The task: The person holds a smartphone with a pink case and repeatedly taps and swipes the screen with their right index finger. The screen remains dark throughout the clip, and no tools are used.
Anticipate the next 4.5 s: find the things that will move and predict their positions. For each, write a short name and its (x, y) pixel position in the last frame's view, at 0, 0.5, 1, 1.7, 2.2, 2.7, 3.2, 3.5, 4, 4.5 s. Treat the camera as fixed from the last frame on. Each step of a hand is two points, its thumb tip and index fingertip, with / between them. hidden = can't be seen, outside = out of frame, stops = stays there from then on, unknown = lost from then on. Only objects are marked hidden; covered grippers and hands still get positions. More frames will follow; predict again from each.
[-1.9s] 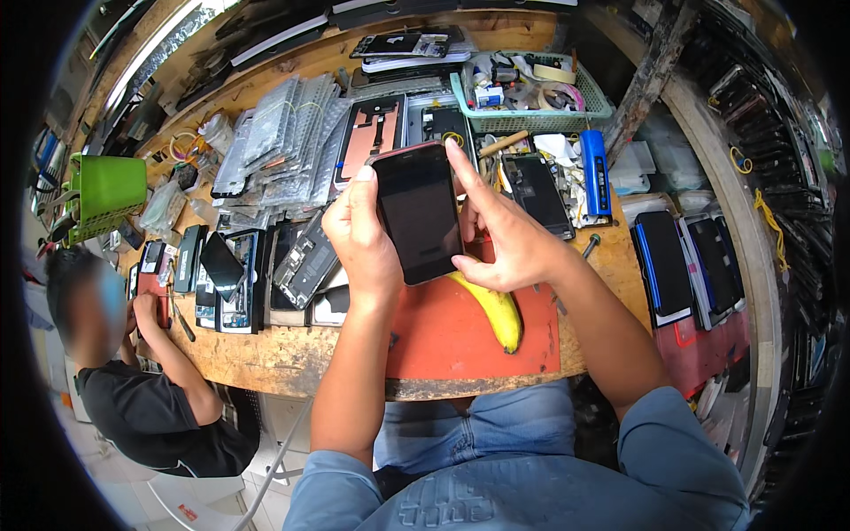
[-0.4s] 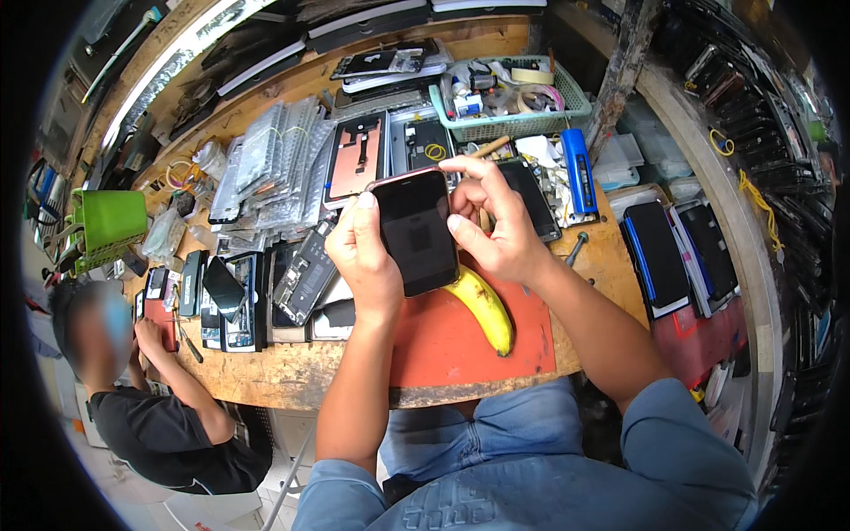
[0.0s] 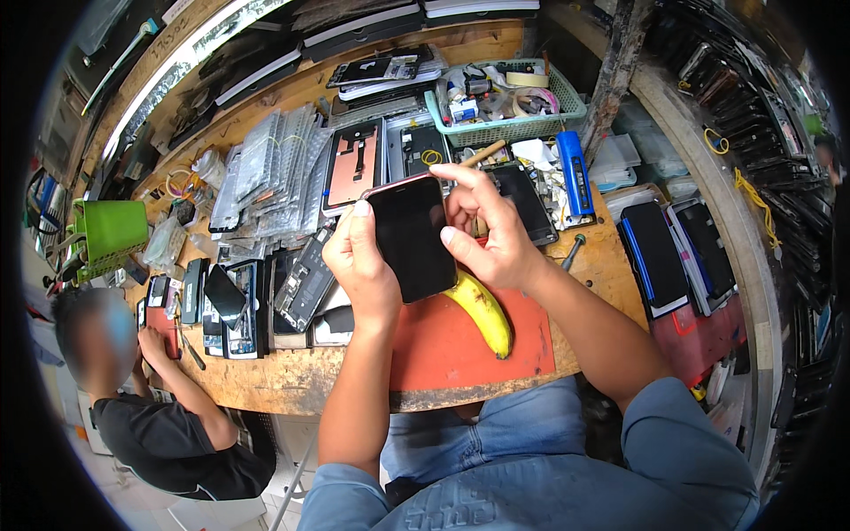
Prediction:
right hand: (447, 235)/(438, 167) (448, 265)/(424, 162) (453, 261)/(429, 160) (437, 239)/(428, 160) (448, 261)/(429, 159) (451, 262)/(428, 158) (449, 263)/(430, 157) (443, 254)/(428, 157) (433, 234)/(427, 161) (440, 262)/(427, 160)

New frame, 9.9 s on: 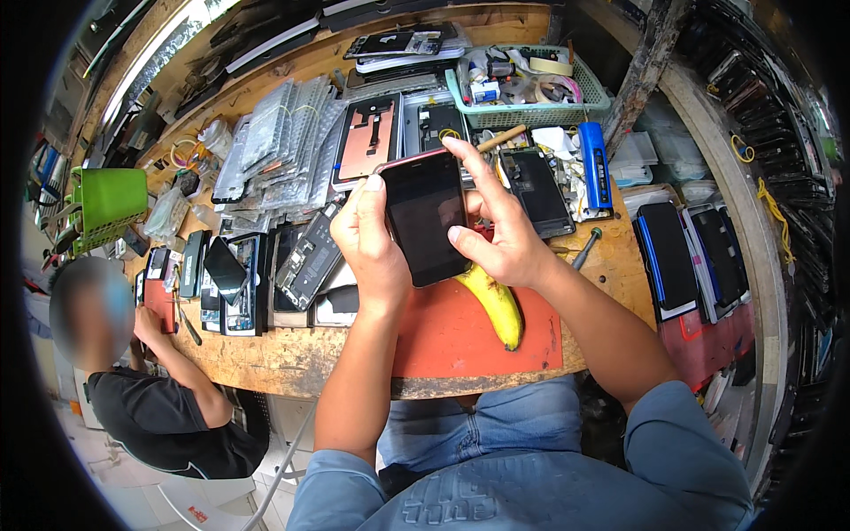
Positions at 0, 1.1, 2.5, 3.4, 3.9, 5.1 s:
left hand: (369, 178)/(402, 188) (370, 177)/(398, 201) (379, 185)/(402, 211) (375, 184)/(403, 199) stops
right hand: (459, 234)/(454, 137) (465, 229)/(452, 140) (450, 218)/(460, 144) (449, 218)/(456, 141) (455, 209)/(456, 141) (460, 220)/(458, 140)

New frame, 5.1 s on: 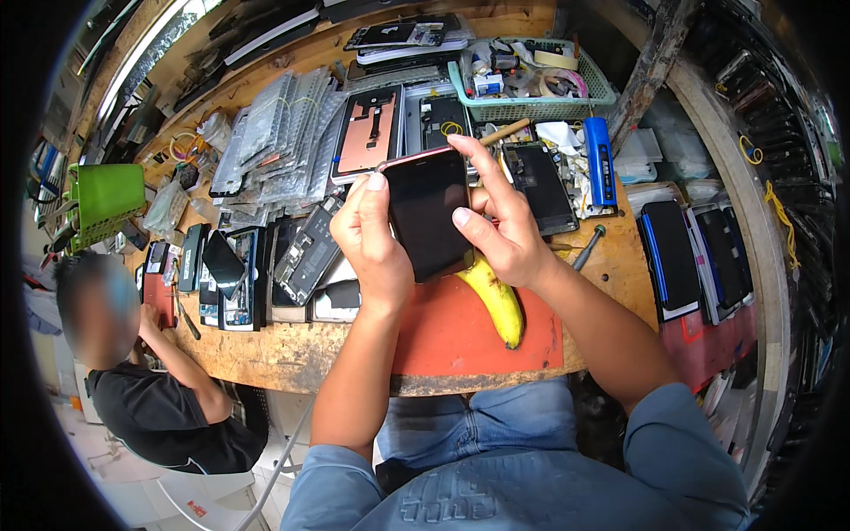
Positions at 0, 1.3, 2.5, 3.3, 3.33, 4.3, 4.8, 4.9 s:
left hand: (372, 178)/(401, 199) (371, 169)/(405, 179) (365, 173)/(400, 186) (368, 172)/(401, 187) (368, 170)/(401, 185) (373, 172)/(405, 175) stops
right hand: (460, 217)/(459, 135) (459, 235)/(457, 133) (470, 222)/(453, 138) (467, 224)/(455, 135) (466, 225)/(455, 135) (459, 235)/(457, 133) (459, 231)/(457, 134) (457, 224)/(458, 133)

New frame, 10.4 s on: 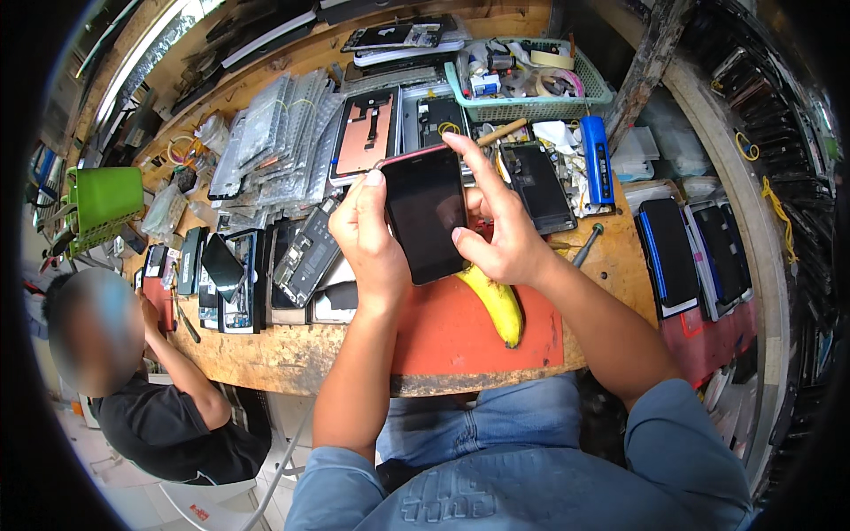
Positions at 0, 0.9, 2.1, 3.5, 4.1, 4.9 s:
right hand: (465, 234)/(454, 133) (457, 230)/(455, 135) (459, 236)/(448, 139) (451, 222)/(451, 135) stops

